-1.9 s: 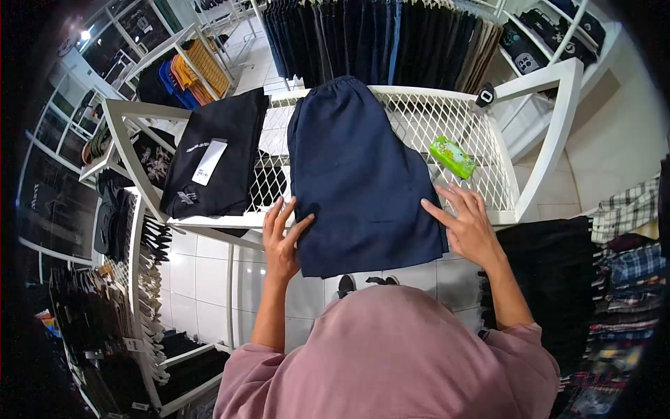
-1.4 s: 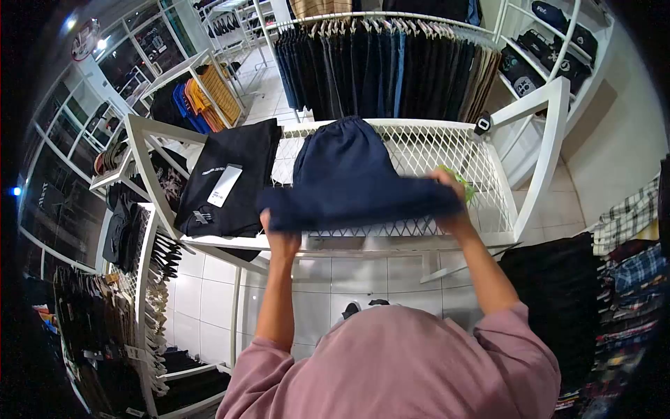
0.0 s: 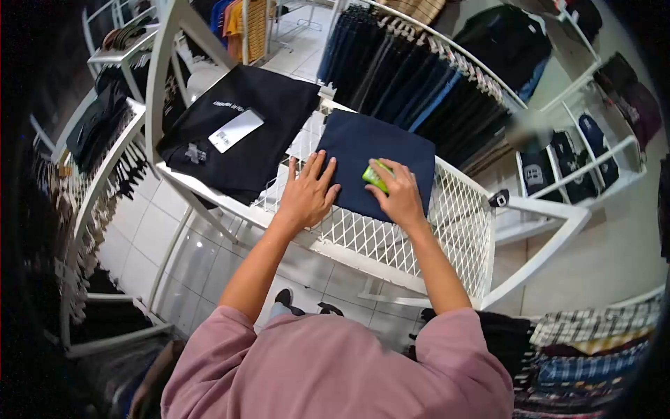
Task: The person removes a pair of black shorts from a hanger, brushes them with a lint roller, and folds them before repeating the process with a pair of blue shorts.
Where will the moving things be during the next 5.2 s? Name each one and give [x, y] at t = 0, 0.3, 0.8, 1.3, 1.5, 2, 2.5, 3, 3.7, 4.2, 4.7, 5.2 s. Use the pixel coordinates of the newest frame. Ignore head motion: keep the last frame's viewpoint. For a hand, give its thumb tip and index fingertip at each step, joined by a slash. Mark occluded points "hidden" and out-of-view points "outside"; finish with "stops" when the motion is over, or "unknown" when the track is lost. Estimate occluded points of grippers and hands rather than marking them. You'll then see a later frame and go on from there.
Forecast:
navy shorts with small text logo: [375, 162] [375, 162] [378, 166] [425, 126] [417, 172] [383, 200] stops
green lint brush: [377, 176] [463, 202] [476, 241] [476, 241] [476, 241] [443, 210] [393, 160] [456, 183] [409, 156] [438, 182] [463, 238] [466, 244]
left hand: [336, 187]/[331, 159] [346, 197]/[333, 159] [326, 202]/[337, 180] [399, 67]/[400, 46] [409, 70]/[414, 29] [369, 213]/[367, 190] unknown
right hand: [373, 183]/[381, 158] [456, 198]/[471, 188] [391, 218]/[396, 201] [508, 121]/[502, 117] [525, 136]/[523, 136] [443, 212]/[452, 202] [383, 164]/[397, 153] [445, 186]/[459, 172] [404, 166]/[412, 148] [434, 187]/[450, 172] [462, 236]/[480, 230] [407, 215]/[434, 193]

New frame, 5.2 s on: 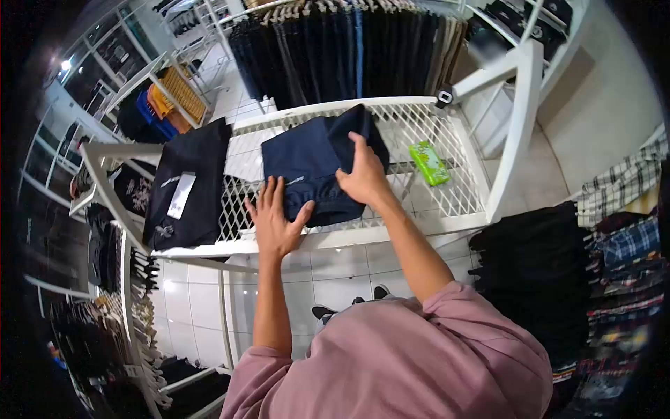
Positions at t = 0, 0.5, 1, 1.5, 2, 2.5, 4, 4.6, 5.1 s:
navy shorts with small text logo: [319, 168] [237, 169] [161, 242] [117, 301] [60, 251] [95, 255] stops
navy drawstring shorts with white patch: hidden [216, 253] [216, 253] [216, 253] [216, 253] [216, 253] [232, 244] [268, 301] [290, 304]
left hand: [308, 204]/[280, 178] [215, 208]/[214, 192] [122, 308]/[109, 300] [107, 310]/[98, 303] [67, 279]/[59, 279] [97, 281]/[91, 282] [184, 265]/[194, 260] [200, 297]/[190, 281] [182, 293]/[184, 285]
right hand: [338, 171]/[352, 135] [261, 198]/[264, 137] [226, 217]/[227, 173] [105, 303]/[86, 290] [58, 227]/[60, 223] [99, 242]/[97, 220] [200, 233]/[208, 232] [242, 324]/[252, 320] [300, 327]/[312, 311]

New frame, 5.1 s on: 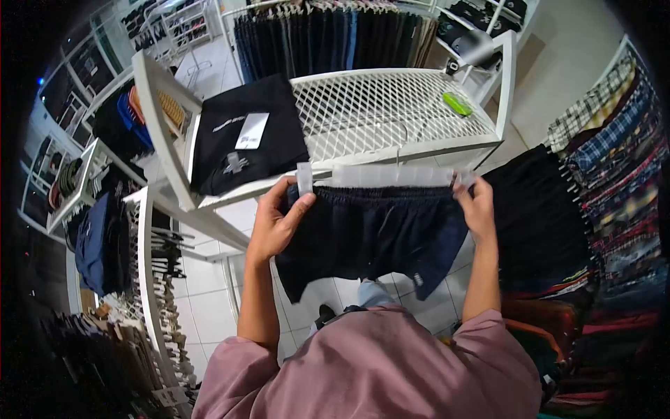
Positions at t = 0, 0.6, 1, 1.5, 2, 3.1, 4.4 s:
navy drawstring shorts with white patch: [372, 236] [372, 126] [373, 131] [368, 135] stops
white clip hanger: [389, 176] [360, 51] [359, 63] [360, 36] [314, 63] outside hidden
left hand: [312, 196]/[306, 192] [317, 48]/[314, 56] [317, 57]/[319, 63] [309, 39]/[312, 40] [237, 77]/[244, 73] outside [289, 347]/[296, 335]
right hand: [451, 184]/[449, 176] [397, 46]/[392, 57] [392, 54]/[387, 62] [400, 28]/[393, 34] [383, 41]/[360, 56] outside [290, 299]/[284, 294]

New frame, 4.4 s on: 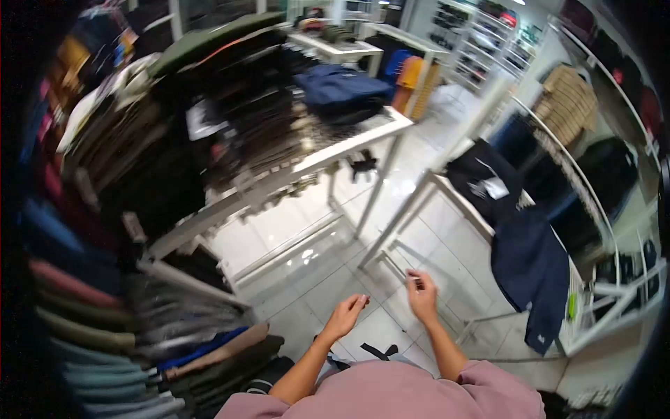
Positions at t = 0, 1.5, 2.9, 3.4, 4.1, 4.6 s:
green lint brush: [573, 306] [558, 311] [560, 235] [524, 227] [555, 227] [577, 306]
left hand: [360, 297]/[366, 298] [530, 303]/[542, 292] [541, 275]/[545, 268] [511, 253]/[507, 231] [509, 251]/[502, 222] [528, 259]/[533, 246]
right hand: [409, 278]/[409, 272] [546, 322]/[560, 311] [554, 244]/[562, 230] [519, 242]/[523, 223] [548, 234]/[556, 223] [572, 311]/[581, 307]

